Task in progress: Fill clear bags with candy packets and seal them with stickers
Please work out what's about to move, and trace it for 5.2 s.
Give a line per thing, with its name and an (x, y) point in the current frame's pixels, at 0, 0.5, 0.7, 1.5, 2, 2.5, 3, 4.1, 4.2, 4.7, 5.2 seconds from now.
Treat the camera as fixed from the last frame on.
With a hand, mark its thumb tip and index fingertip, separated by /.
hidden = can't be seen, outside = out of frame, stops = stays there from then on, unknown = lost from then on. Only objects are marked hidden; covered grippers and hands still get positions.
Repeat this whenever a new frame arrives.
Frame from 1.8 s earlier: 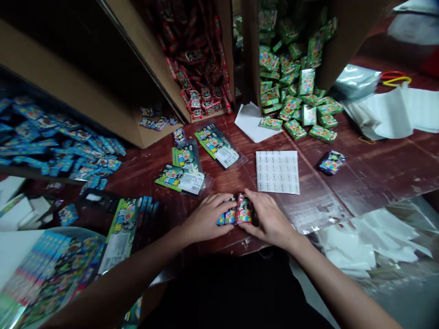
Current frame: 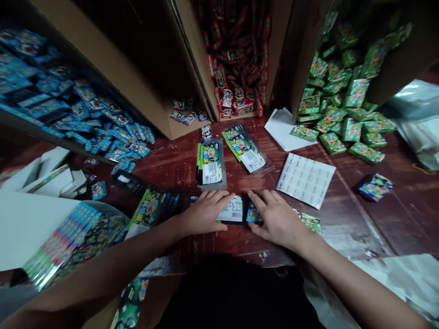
blue candy packet: (253, 213) (260, 223) (261, 223) (272, 202) (264, 222) (266, 221) (272, 209) (271, 212) (272, 209) (268, 221) hidden
purple candy packet: (272, 225) (281, 226) (282, 224) (283, 199) (284, 225) (285, 225) (284, 203) (285, 205) (287, 203) (281, 212) (275, 220)
red candy packet: hidden hidden hidden (290, 215) (290, 217) (290, 218) (290, 220) (291, 223) (292, 222) (288, 227) (287, 228)
clear bag with printed card: (219, 208) (224, 215) (226, 218) (230, 208) (228, 217) (228, 217) (229, 213) (230, 216) (231, 216) (228, 216) (234, 219)
left hand: (227, 227)/(236, 197) (227, 237)/(235, 194) (228, 240)/(239, 197) (235, 229)/(238, 189) (231, 235)/(244, 198) (233, 234)/(246, 200) (238, 233)/(244, 196) (240, 235)/(243, 203) (239, 235)/(243, 204) (238, 238)/(241, 200) (240, 238)/(247, 201)
right hand: (255, 220)/(250, 191) (270, 244)/(266, 200) (272, 244)/(265, 205) (276, 217)/(290, 190) (274, 240)/(271, 207) (276, 235)/(273, 206) (275, 222)/(291, 197) (272, 224)/(296, 202) (273, 221)/(299, 200) (271, 240)/(276, 210) (265, 254)/(264, 214)

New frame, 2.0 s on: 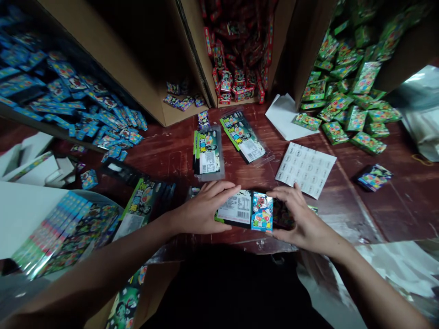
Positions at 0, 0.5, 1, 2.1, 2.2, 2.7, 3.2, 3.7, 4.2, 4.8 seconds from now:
blue candy packet: (262, 211) (263, 210) (270, 198) (269, 201) (271, 199) (266, 210) hidden hidden hidden hidden
purple candy packet: (281, 214) (281, 213) (281, 192) (283, 194) (285, 192) (278, 201) (272, 208) (267, 214) hidden hidden
green candy packet: (309, 211) (309, 211) (309, 211) (309, 211) (309, 211) (309, 211) (309, 211) hidden hidden (289, 214)
red candy packet: (289, 206) (289, 208) (289, 209) (290, 212) (290, 211) (286, 216) (284, 217) (282, 218) (274, 215) (273, 214)
clear bag with printed card: (225, 207) (225, 206) (226, 202) (228, 205) (229, 205) (226, 205) (232, 207) (230, 201) (240, 206) (247, 209)
left hand: (228, 225)/(242, 188) (230, 223)/(244, 189) (235, 222)/(242, 185) (237, 224)/(242, 193) (237, 225)/(241, 193) (235, 227)/(239, 190) (237, 227)/(245, 191) (232, 220)/(244, 190) (243, 226)/(254, 194) (252, 230)/(262, 197)
right hand: (271, 228)/(269, 197) (273, 224)/(271, 195) (273, 211)/(290, 186) (269, 213)/(296, 191) (271, 211)/(299, 190) (269, 228)/(275, 200) (262, 242)/(262, 203) (278, 231)/(269, 206) (273, 238)/(268, 195) (285, 236)/(284, 200)

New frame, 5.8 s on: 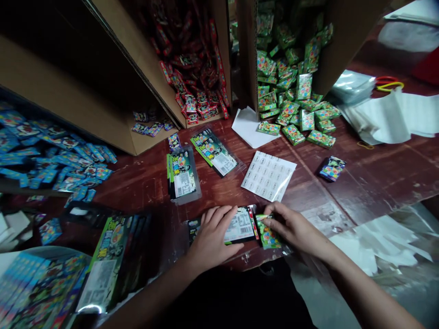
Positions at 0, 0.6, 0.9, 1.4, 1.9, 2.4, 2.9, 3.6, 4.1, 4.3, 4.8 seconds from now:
green candy packet: (268, 232) (269, 222) (256, 187) hidden hidden hidden hidden hidden hidden hidden hidden
clear bag with printed card: (229, 226) (237, 227) (245, 223) (237, 230) (234, 227) (236, 225) (250, 217) (251, 212) (250, 213) (248, 219) (244, 187)
left hand: (238, 244)/(239, 209) (250, 243)/(247, 206) (250, 208)/(236, 182) (232, 207)/(231, 197) (228, 194)/(230, 191) (234, 197)/(234, 197) (251, 191)/(251, 192) (253, 191)/(254, 188) (255, 193)/(256, 190) (258, 200)/(253, 193) (216, 203)/(204, 182)
right hand: (268, 218)/(269, 216) (265, 211)/(259, 204) (262, 197)/(262, 185) (253, 204)/(256, 189) (252, 201)/(248, 191) (250, 195)/(249, 201) (275, 151)/(272, 151) (272, 177)/(264, 164) (263, 188)/(261, 164) (264, 194)/(261, 168) (283, 200)/(306, 178)

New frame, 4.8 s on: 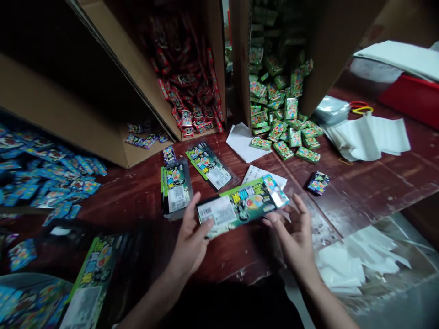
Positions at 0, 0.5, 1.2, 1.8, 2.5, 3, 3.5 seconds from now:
clear bag with printed card: (240, 205) (249, 259) (252, 263) (257, 275) (261, 277) (258, 284) (197, 250)
left hand: (213, 222)/(200, 199) (239, 240)/(224, 211) (243, 227)/(245, 218) (258, 242)/(257, 235) (260, 242)/(263, 240) (263, 246)/(267, 243) outside
right hand: (276, 217)/(297, 195) (264, 239)/(270, 204) (271, 236)/(286, 204) (280, 235)/(284, 201) (291, 251)/(286, 224) (272, 249)/(272, 239) (199, 208)/(199, 195)

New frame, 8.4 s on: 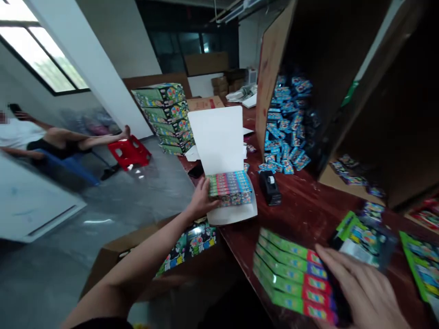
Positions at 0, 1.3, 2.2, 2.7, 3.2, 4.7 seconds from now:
stack of filled candy bags: (296, 277) (230, 209) (241, 201) (250, 200) (262, 199) (254, 208)
display box with white lid: (229, 189) hidden (228, 189) (229, 200) (257, 248) (254, 247)
right hand: (301, 275)/(301, 240) (239, 215)/(229, 204) (254, 205)/(249, 192) unknown

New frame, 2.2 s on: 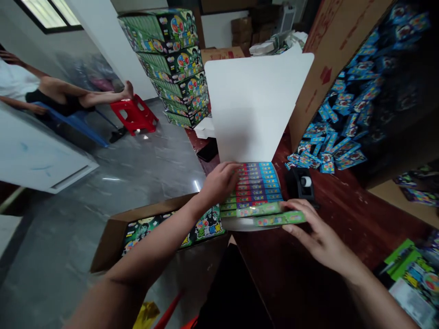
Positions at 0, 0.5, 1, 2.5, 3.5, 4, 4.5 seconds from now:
stack of filled candy bags: (271, 215) (289, 222) (314, 231) (291, 231) outside (327, 284) (270, 231)
display box with white lid: (250, 190) (248, 199) (288, 285) (289, 293) (285, 301) (294, 293) (308, 303)
left hand: (238, 174)/(241, 166) (274, 177)/(258, 177) (319, 271)/(307, 247) unknown

